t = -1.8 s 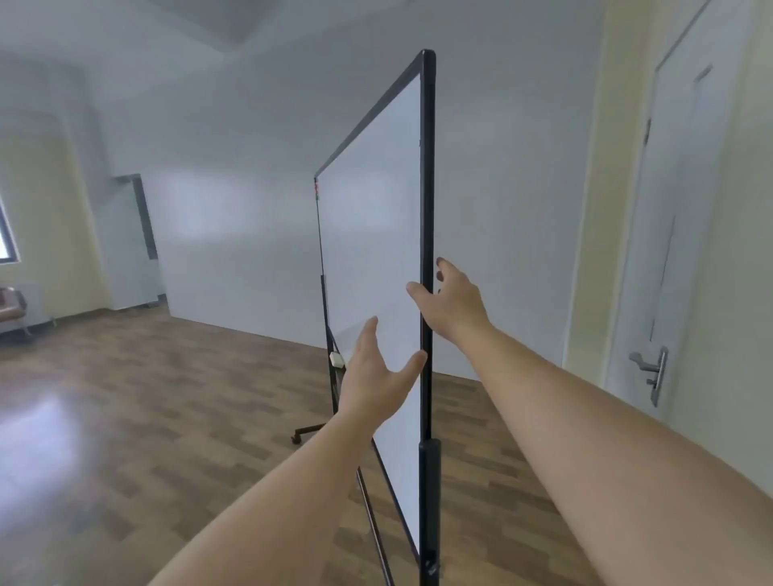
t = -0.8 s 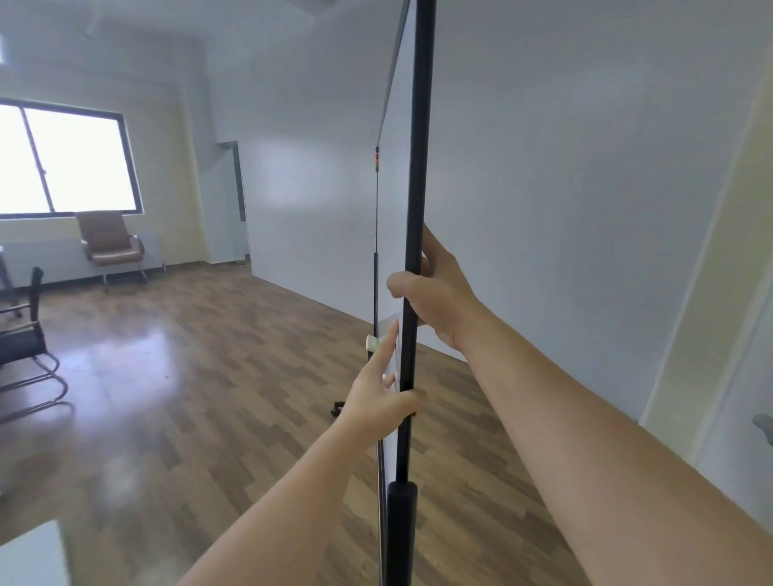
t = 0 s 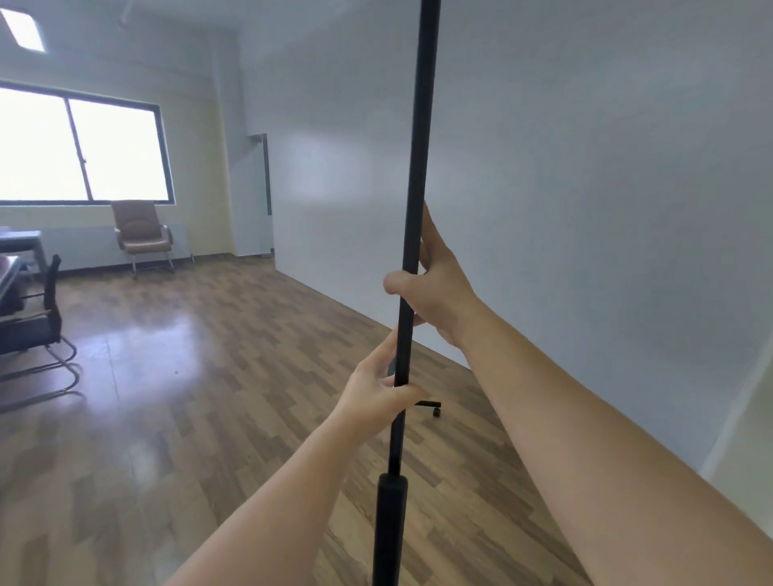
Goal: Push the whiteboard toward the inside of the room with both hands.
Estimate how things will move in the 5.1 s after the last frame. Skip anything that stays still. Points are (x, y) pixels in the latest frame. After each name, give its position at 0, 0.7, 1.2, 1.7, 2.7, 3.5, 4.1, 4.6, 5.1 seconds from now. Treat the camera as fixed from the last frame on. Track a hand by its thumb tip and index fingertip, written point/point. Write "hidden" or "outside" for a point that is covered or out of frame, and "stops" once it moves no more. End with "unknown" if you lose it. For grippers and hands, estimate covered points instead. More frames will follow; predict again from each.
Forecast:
black-framed rolling whiteboard: (411, 261) (468, 238) (497, 231) (497, 222) (485, 212) (450, 210) (424, 203) (402, 202) (381, 199)
left hand: (413, 391)/(418, 322) (473, 321)/(471, 286) (503, 298)/(498, 262) (507, 274)/(495, 243) (494, 249)/(489, 225) (465, 237)/(455, 219) (436, 228)/(427, 215) (413, 224)/(406, 212) (391, 219)/(385, 207)
right hand: (387, 281)/(413, 193) (465, 251)/(477, 196) (500, 240)/(505, 195) (498, 229)/(500, 196) (490, 216)/(489, 192) (459, 210)/(456, 195) (431, 205)/(428, 191) (411, 202)/(407, 191) (389, 199)/(386, 189)

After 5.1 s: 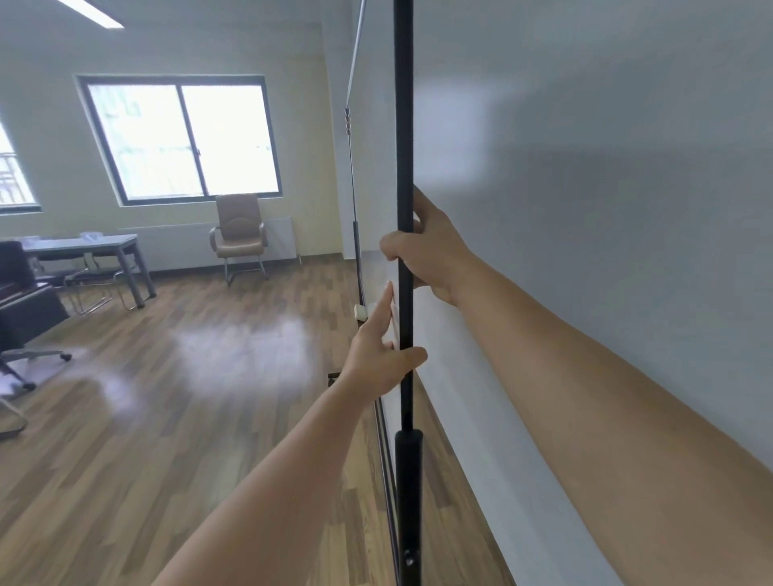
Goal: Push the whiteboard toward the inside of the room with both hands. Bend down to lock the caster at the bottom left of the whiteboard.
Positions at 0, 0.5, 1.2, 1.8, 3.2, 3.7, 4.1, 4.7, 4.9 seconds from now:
black-framed rolling whiteboard: (376, 242) (387, 199) (377, 188) (370, 178) (356, 172) (356, 170) (376, 356) stops
left hand: (416, 359)/(396, 284) (411, 278)/(398, 236) (395, 238)/(384, 210) (384, 220)/(376, 198) (366, 200)/(361, 186) (366, 199)/(360, 187) (356, 202)/(350, 200) (332, 252)/(330, 255) (334, 278)/(332, 282)
right hand: (394, 250)/(387, 188) (384, 210)/(387, 164) (383, 192)/(380, 166) (374, 183)/(371, 162) (360, 174)/(357, 163) (357, 172)/(357, 161) (357, 185)/(363, 178) (335, 245)/(335, 245) (335, 273)/(335, 274)

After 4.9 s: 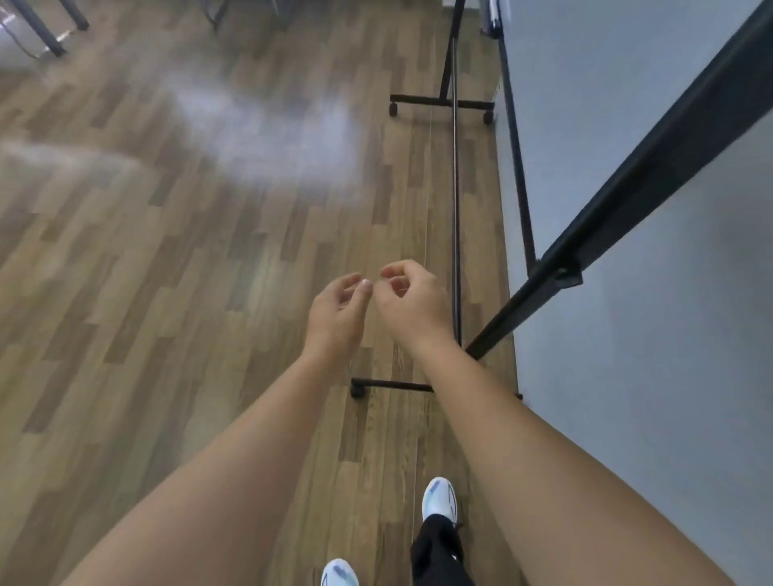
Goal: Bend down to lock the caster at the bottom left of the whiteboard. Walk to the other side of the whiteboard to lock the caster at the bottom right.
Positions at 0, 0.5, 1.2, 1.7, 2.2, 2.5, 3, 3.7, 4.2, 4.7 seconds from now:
left hand: (370, 282)/(362, 276) (349, 362)/(350, 360) (350, 375)/(357, 384) (355, 374)/(355, 378) (439, 393)/(439, 391) (477, 402)/(477, 390) (494, 415)/(500, 391) (483, 417)/(481, 395) (427, 374)/(417, 351) (304, 147)/(295, 133)
right hand: (377, 276)/(379, 271) (371, 382)/(370, 382) (353, 391)/(360, 387) (367, 391)/(369, 390) (454, 402)/(457, 398) (491, 410)/(503, 403) (499, 419)/(518, 413) (497, 415)/(501, 409) (451, 375)/(450, 369) (359, 168)/(367, 170)

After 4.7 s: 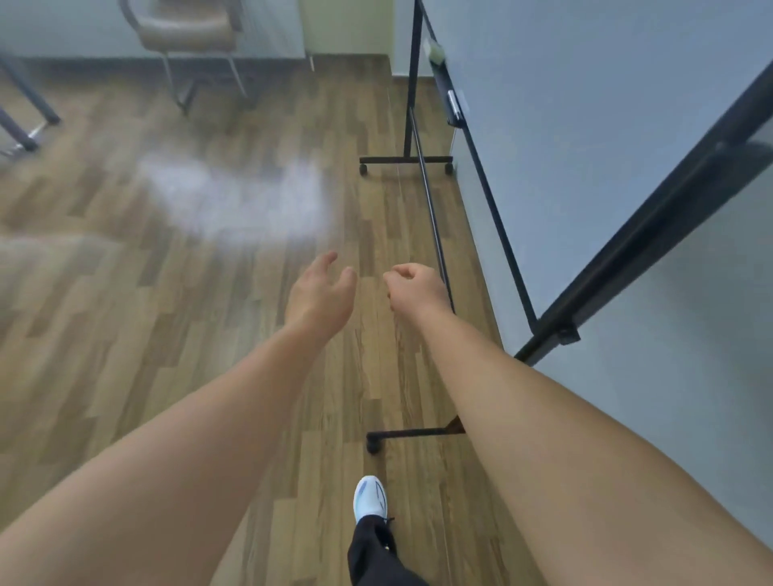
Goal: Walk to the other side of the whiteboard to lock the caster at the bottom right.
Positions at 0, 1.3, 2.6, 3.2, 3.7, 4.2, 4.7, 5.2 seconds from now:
left hand: (347, 262)/(331, 247) outside (352, 119)/(352, 123) (360, 155)/(362, 157) (360, 155)/(361, 158) (390, 146)/(390, 142) (404, 154)/(402, 142) (407, 157)/(399, 140)
right hand: (388, 271)/(389, 266) outside/(320, 5) (362, 134)/(363, 138) (363, 164)/(366, 167) (366, 173)/(367, 172) (395, 158)/(399, 160) (421, 163)/(435, 160) (432, 168)/(447, 164)

